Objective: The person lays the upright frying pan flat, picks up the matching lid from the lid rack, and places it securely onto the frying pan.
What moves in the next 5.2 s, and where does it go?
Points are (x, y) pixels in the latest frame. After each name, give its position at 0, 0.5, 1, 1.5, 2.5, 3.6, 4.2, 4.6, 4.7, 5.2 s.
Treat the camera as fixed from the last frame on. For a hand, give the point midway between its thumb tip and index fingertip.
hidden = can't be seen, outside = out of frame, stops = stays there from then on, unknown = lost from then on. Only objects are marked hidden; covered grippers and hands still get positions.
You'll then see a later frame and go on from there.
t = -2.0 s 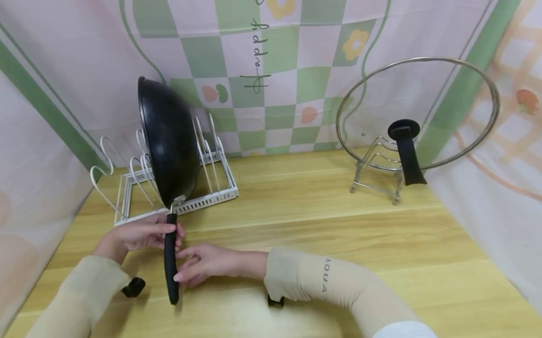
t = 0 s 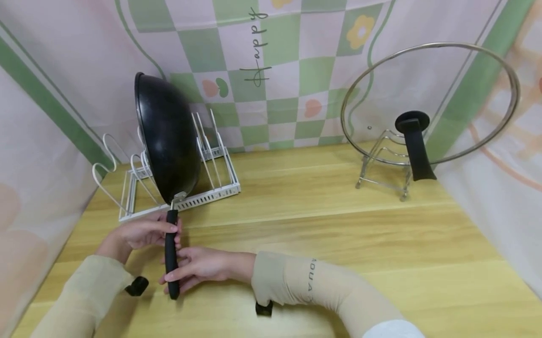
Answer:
black frying pan: (169, 142) (168, 142) (169, 142) (169, 142) (169, 143) (162, 135) (154, 130) (153, 127) (151, 127) (150, 121)
left hand: (189, 231) (189, 231) (191, 228) (195, 226) (194, 229) (191, 224) (193, 219) (194, 216) (195, 215) (197, 212)
right hand: (176, 269) (176, 271) (175, 276) (175, 276) (176, 279) (177, 274) (181, 269) (183, 267) (184, 266) (189, 264)

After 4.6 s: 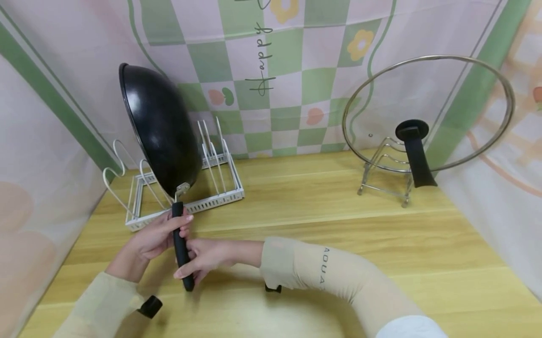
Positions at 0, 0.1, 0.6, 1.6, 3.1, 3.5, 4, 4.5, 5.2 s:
black frying pan: (163, 133) (161, 133) (160, 128) (153, 119) (152, 103) (149, 99) (149, 93) (166, 89) (172, 87)
left hand: (200, 219) (201, 218) (203, 215) (204, 212) (208, 205) (211, 203) (214, 200) (218, 199) (213, 196)
right hand: (189, 269) (190, 268) (195, 266) (197, 263) (203, 259) (208, 258) (210, 256) (212, 259) (214, 263)

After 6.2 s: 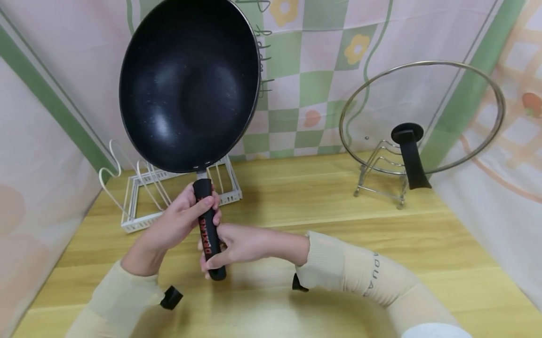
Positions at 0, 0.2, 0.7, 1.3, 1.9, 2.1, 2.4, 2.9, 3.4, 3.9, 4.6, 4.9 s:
black frying pan: (191, 89) (196, 88) (212, 90) (236, 95) (254, 103) (263, 111) (269, 117) (280, 125) (291, 130) (290, 143) (294, 154) (294, 157)
left hand: (226, 195) (230, 196) (239, 196) (254, 200) (266, 206) (269, 210) (274, 212) (281, 216) (285, 221) (286, 228) (286, 232) (286, 235)
right hand: (216, 262) (218, 263) (223, 263) (231, 265) (243, 269) (244, 271) (249, 271) (253, 275) (254, 277) (254, 280) (252, 284) (252, 285)

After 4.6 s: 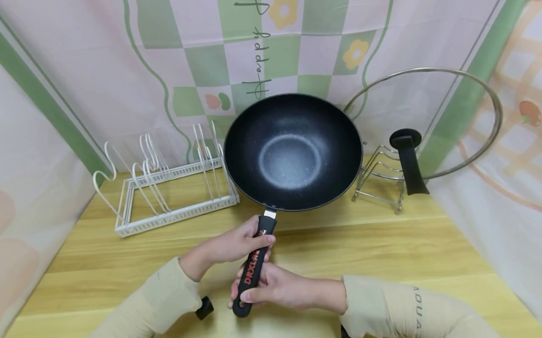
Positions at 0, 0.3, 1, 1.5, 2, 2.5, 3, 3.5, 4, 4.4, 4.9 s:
black frying pan: (292, 158) (293, 162) (294, 171) (292, 177) (292, 180) (293, 181) (292, 184) stops
left hand: (284, 237) (284, 240) (285, 244) (284, 246) (286, 248) (288, 248) (289, 251) (289, 249) stops

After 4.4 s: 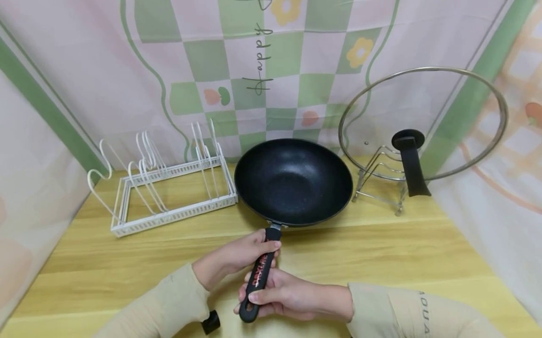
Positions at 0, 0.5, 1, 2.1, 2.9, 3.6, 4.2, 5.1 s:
left hand: (290, 248) (292, 248) (292, 248) (289, 249) (277, 244) (275, 234) (288, 219) (342, 166)
right hand: (257, 292) (259, 293) (260, 294) (278, 301) (315, 256) (340, 217) (367, 196) (379, 192)

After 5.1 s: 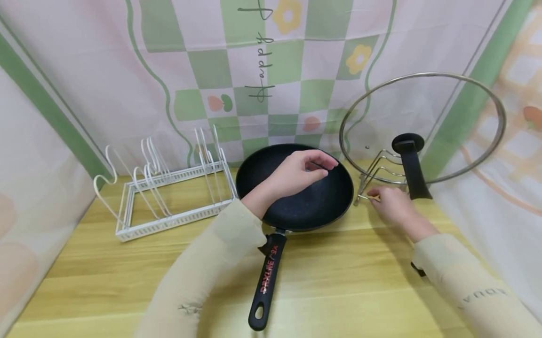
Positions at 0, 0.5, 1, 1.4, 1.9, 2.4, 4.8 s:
left hand: (342, 169) (355, 156) (371, 159) (381, 162) (381, 170) (384, 171) (392, 176)

